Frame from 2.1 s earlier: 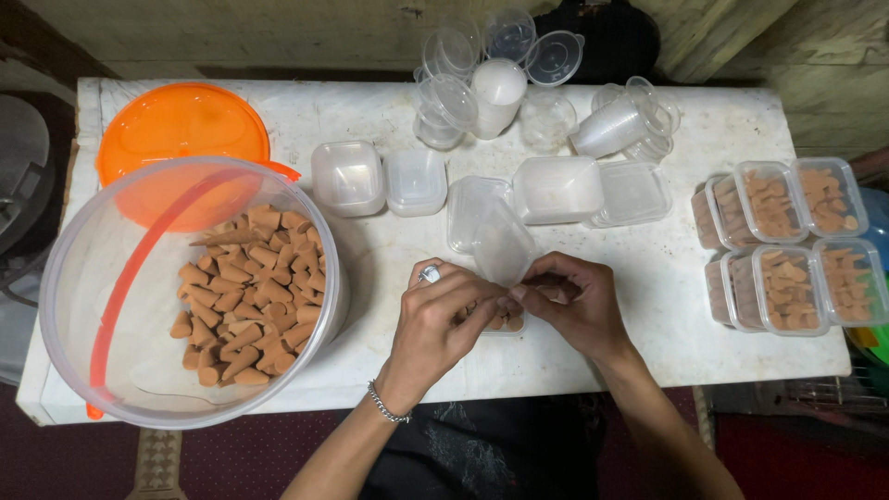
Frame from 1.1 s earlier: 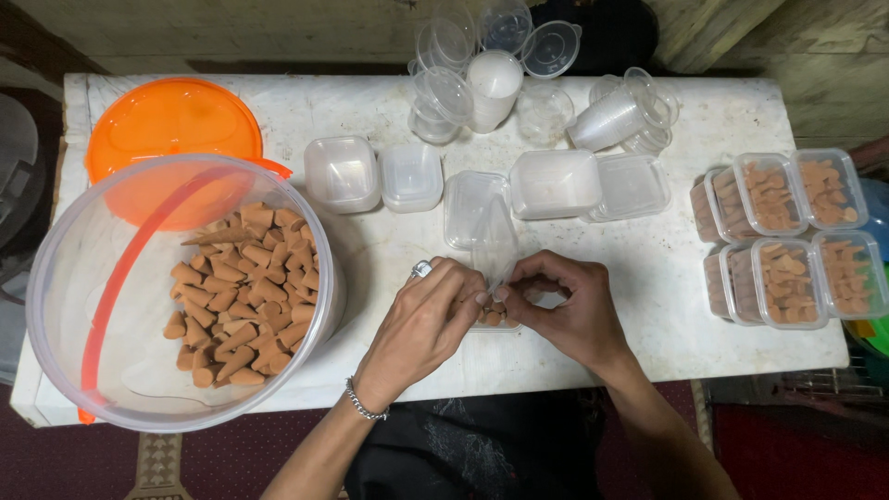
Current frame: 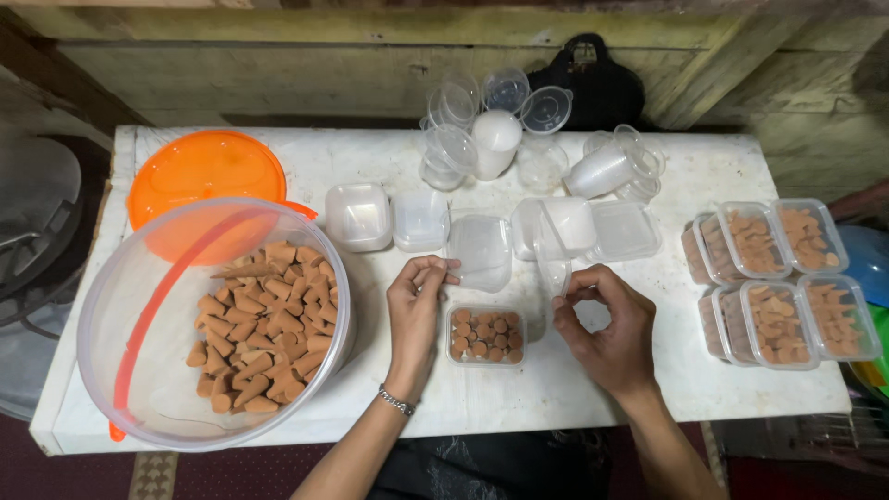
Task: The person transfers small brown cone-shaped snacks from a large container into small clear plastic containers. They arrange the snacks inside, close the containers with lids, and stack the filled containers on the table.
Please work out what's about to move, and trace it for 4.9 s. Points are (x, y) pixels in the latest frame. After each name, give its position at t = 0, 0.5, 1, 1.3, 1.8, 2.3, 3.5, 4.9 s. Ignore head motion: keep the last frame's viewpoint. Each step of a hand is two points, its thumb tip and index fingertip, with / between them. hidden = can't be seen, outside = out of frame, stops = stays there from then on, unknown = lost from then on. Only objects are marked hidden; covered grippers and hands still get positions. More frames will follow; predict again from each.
clear rectangular lid: (549, 250) (551, 260) (554, 263) (543, 269) (546, 263) (479, 310) (483, 332) (487, 335)
left hand: (441, 265)/(450, 264) (463, 292)/(452, 272) (443, 264)/(430, 254) (448, 274)/(445, 249) (465, 276)/(451, 262) (472, 309)/(460, 266) (478, 360)/(449, 284) (477, 369)/(462, 301)
right hand: (558, 298)/(566, 296) (555, 306)/(562, 307) (553, 310)/(562, 311) (542, 312)/(552, 313) (542, 309)/(551, 309) (523, 339)/(522, 342) (498, 375)/(497, 315) (499, 378)/(498, 305)

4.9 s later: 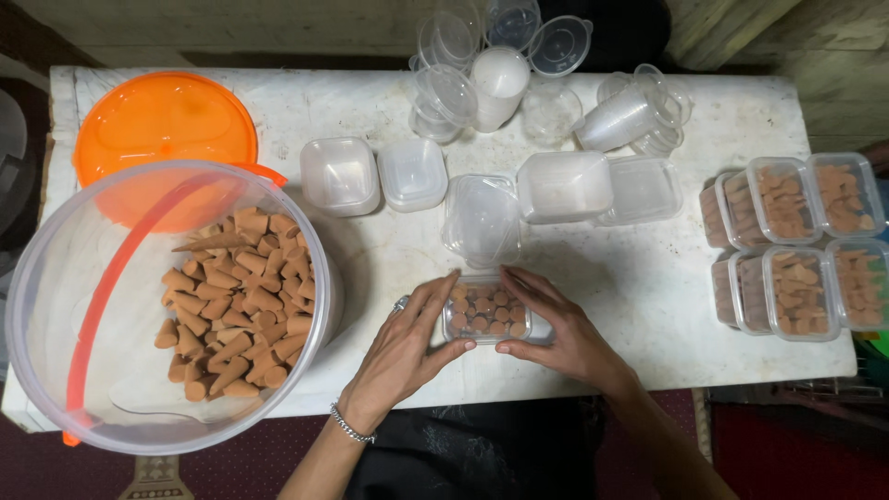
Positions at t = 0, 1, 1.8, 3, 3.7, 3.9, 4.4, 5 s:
clear rectangular lid: (488, 308) (490, 309) (490, 307) (491, 310) (529, 317) (565, 311) (653, 305) (709, 296)
small clear container filled with brown cones: (488, 311) (491, 313) (490, 311) (491, 313) (529, 320) (565, 314) (653, 307) (709, 298)
left hand: (476, 346)/(460, 272) (470, 344)/(460, 271) (469, 342)/(459, 272) (471, 349)/(461, 273) (505, 314)/(498, 286) (552, 316)/(540, 272) (651, 302)/(644, 259) (705, 293)/(705, 245)
right hand: (499, 352)/(500, 274) (498, 348)/(501, 274) (496, 345)/(503, 272) (494, 348)/(503, 273) (513, 362)/(554, 314) (541, 351)/(592, 318) (618, 338)/(675, 323) (669, 328)/(729, 331)

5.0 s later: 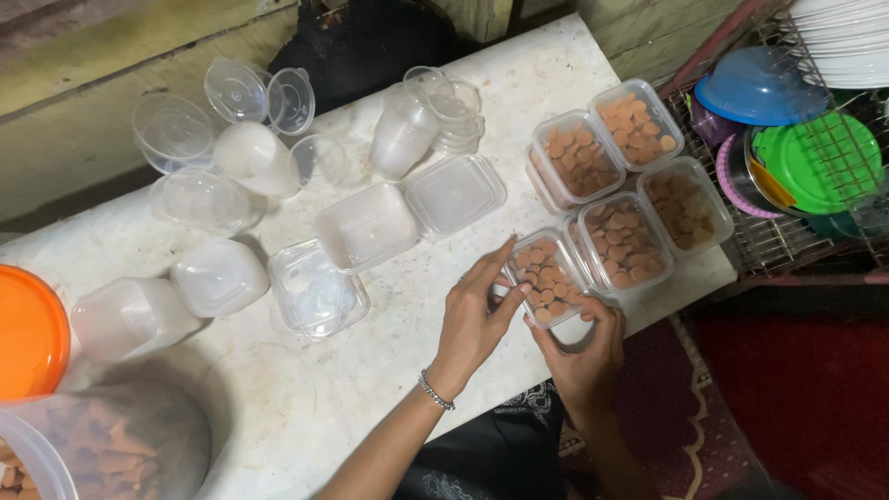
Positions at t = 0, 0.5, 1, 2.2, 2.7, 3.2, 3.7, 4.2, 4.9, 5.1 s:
stack of clear rectangular lids: (456, 194) (456, 194) (456, 194) (452, 200) (471, 212) (392, 314) (313, 340) (283, 297) (273, 303) (276, 301)
left hand: (527, 285)/(514, 236) (529, 285)/(513, 233) (460, 281)/(424, 251) (448, 269)/(412, 243) (479, 310)/(431, 255) (360, 364)/(316, 315) (293, 388)/(268, 348) (287, 351)/(276, 332) (286, 358)/(246, 334) (274, 363)/(228, 335)
right hand: (532, 318)/(578, 303) (533, 329)/(592, 302) (479, 239)/(506, 196) (432, 212)/(484, 172) (475, 214)/(490, 151) (422, 312)/(407, 252) (305, 343)/(288, 285) (259, 296)/(242, 267) (272, 300)/(248, 273) (344, 321)/(341, 295)

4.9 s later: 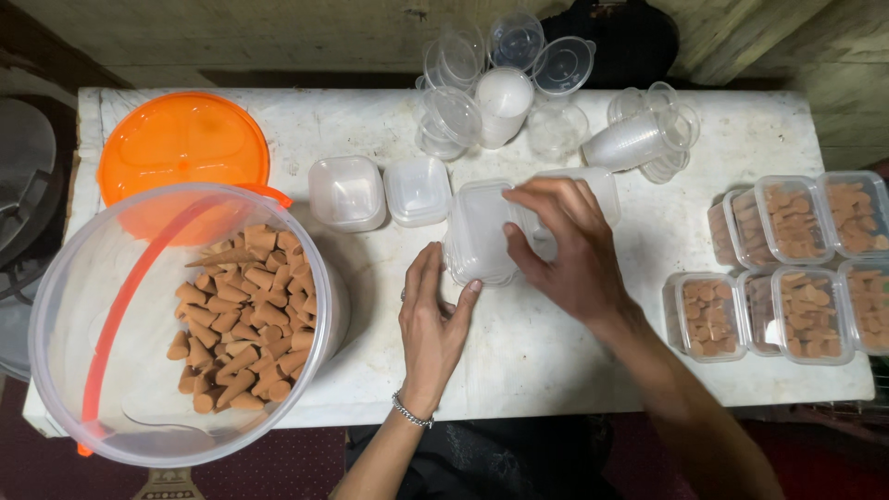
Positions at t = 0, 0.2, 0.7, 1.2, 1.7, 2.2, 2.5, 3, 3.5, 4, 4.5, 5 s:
clear rectangular lid: (710, 317) (710, 317) (710, 317) (710, 317) (717, 317) (706, 291) (701, 259) (704, 236) stops
small clear container filled with brown cones: (706, 317) (706, 317) (706, 317) (706, 317) (714, 319) (702, 293) (697, 260) (698, 238) stops
left hand: (479, 282)/(439, 248) (475, 281)/(429, 242) (494, 290)/(431, 243) (652, 303)/(659, 267) (703, 301)/(705, 268) (690, 276)/(689, 243) (684, 235)/(683, 210) (691, 214)/(681, 192) (680, 294)/(669, 250) (554, 225)/(548, 204) (540, 196)/(528, 179) (543, 200)/(533, 172)
right hand: (507, 226)/(500, 195) (535, 273)/(544, 249) (517, 279)/(532, 243) (697, 378)/(702, 374) (719, 366)/(740, 356) (708, 337)/(727, 326) (704, 300)/(720, 290) (710, 278)/(717, 271) (662, 303)/(659, 300) (631, 234)/(635, 233) (602, 195)/(615, 184) (616, 199)/(621, 199)

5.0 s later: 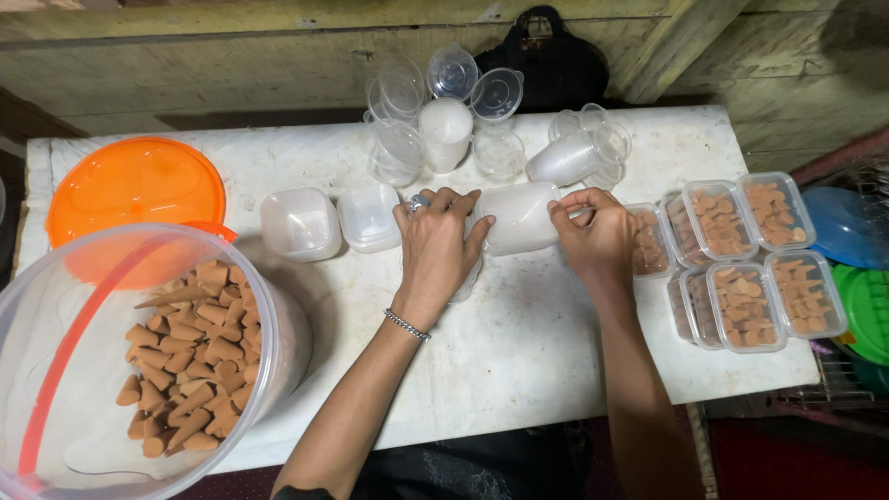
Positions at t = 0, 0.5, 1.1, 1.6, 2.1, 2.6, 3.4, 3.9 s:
empty clear rectangular container: (518, 217) (525, 210) (453, 338) (444, 360) (444, 360) (437, 362) stops
left hand: (488, 219)/(477, 195) (484, 217)/(474, 183) (412, 340)/(407, 307) (409, 361)/(403, 332) (409, 365)/(398, 332) (336, 483)/(335, 459) outside outside
right hand: (558, 214)/(563, 214) (570, 201)/(570, 197) (491, 333)/(483, 302) (476, 351)/(466, 331) (474, 354)/(465, 328) (447, 313)/(437, 284) (139, 332)/(141, 337) (190, 324)/(204, 323)

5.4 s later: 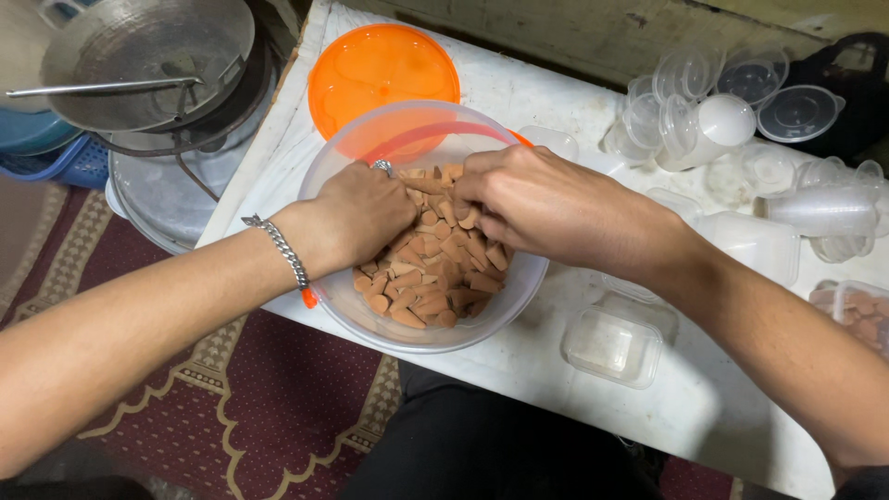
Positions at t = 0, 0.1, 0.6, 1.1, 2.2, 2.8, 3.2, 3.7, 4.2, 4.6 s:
brown cone-shaped snack: (469, 218) (470, 218) (469, 214) (469, 217) (492, 236) (626, 247) (636, 328) hidden hidden hidden
brown cone-shaped snack: hidden hidden hidden hidden (414, 229) (583, 285) (660, 330) hidden hidden hidden
left hand: (387, 219)/(382, 229) (384, 218)/(380, 228) (376, 230)/(379, 232) (383, 227)/(384, 229) (400, 234)/(427, 222) (570, 290)/(581, 282) (617, 325)/(654, 320) (624, 330)/(616, 339) (618, 318)/(608, 330) (628, 327)/(627, 320)
right hand: (491, 214)/(485, 230) (488, 214)/(481, 228) (482, 218)/(470, 211) (480, 221)/(467, 214) (498, 251)/(499, 234) (632, 264)/(647, 237) (634, 339)/(632, 324) (593, 326)/(599, 327) (634, 333)/(629, 328) (620, 340)/(631, 323)

